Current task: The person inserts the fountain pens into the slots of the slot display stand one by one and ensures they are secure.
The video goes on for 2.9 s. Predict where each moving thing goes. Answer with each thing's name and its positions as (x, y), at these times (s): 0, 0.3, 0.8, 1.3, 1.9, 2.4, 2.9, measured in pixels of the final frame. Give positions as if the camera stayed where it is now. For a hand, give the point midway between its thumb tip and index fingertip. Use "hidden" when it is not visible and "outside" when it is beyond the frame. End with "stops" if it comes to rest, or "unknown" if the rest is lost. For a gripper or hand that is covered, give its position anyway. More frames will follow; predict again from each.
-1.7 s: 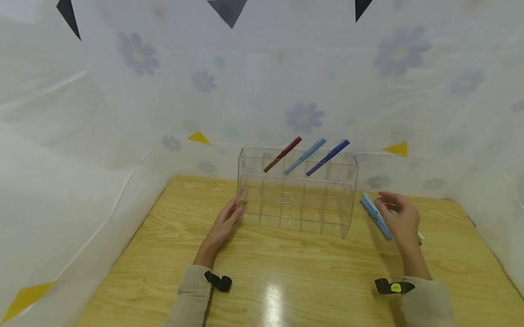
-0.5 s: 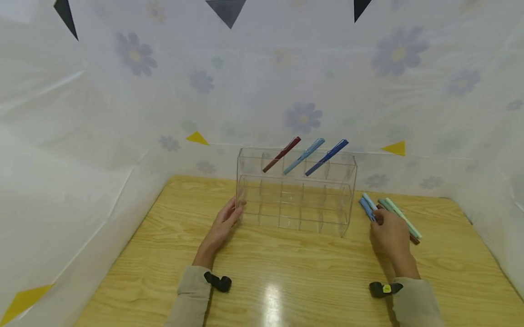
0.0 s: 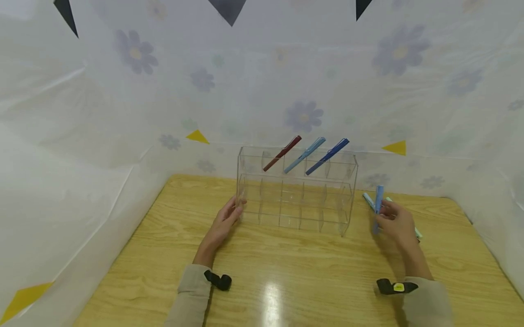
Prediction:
sky blue fountain pen: (378, 210) (378, 204) (377, 198) (359, 183) (329, 171) (305, 166) (288, 170)
right hand: (378, 208) (377, 199) (386, 188) (372, 170) (343, 156) (321, 154) (304, 159)

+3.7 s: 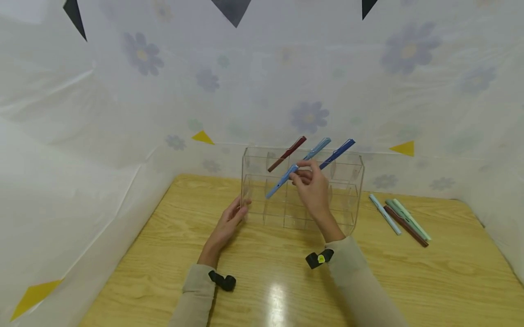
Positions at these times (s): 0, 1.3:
right hand: (295, 169) (320, 175)

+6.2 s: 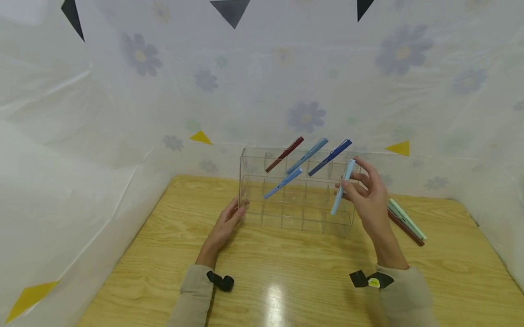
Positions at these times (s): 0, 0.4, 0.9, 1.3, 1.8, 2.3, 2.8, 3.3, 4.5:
pale ice-blue fountain pen: (343, 186) (331, 178) (323, 169) (315, 173) (306, 179) (301, 183) (302, 183) stops
right hand: (352, 170) (345, 162) (339, 157) (332, 161) (323, 167) (316, 171) (317, 171) (322, 174) (359, 182)

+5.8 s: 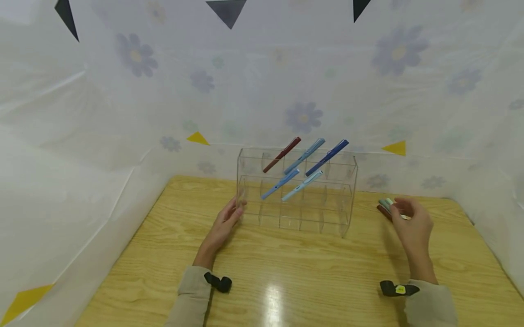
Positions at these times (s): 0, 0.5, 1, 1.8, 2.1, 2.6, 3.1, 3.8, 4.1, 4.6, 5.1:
dark brown fountain pen: (389, 216) (389, 216) (392, 220) (388, 216) (389, 211) (388, 208) (383, 209) (372, 207) (365, 204) (355, 187) (345, 176)
right hand: (396, 202) (397, 211) (395, 218) (391, 211) (391, 206) (386, 199) (384, 193) (373, 187) (370, 185) (367, 171) (361, 161)

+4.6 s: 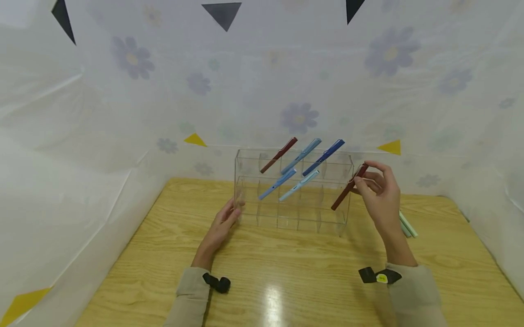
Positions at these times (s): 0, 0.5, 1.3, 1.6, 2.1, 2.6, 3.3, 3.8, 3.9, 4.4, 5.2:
dark brown fountain pen: (350, 186) (340, 175) (324, 178) (320, 181) (319, 184) stops
right hand: (363, 171) (357, 161) (340, 164) (337, 169) (334, 172) (337, 175) (350, 179) (373, 187) (377, 188) (393, 195) (398, 209)

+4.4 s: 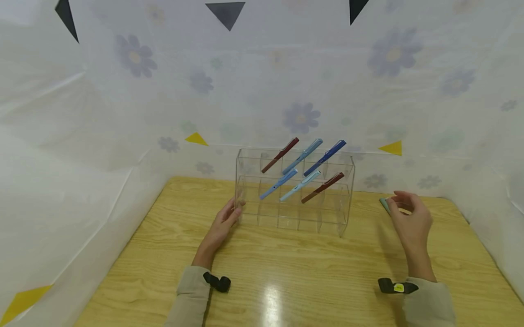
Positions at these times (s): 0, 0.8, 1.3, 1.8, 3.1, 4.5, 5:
sage green fountain pen: (388, 210) (388, 210) (394, 218) (392, 216) (389, 192) (347, 189) (321, 189)
right hand: (394, 196) (398, 210) (398, 218) (398, 216) (391, 190) (343, 175) (323, 179)

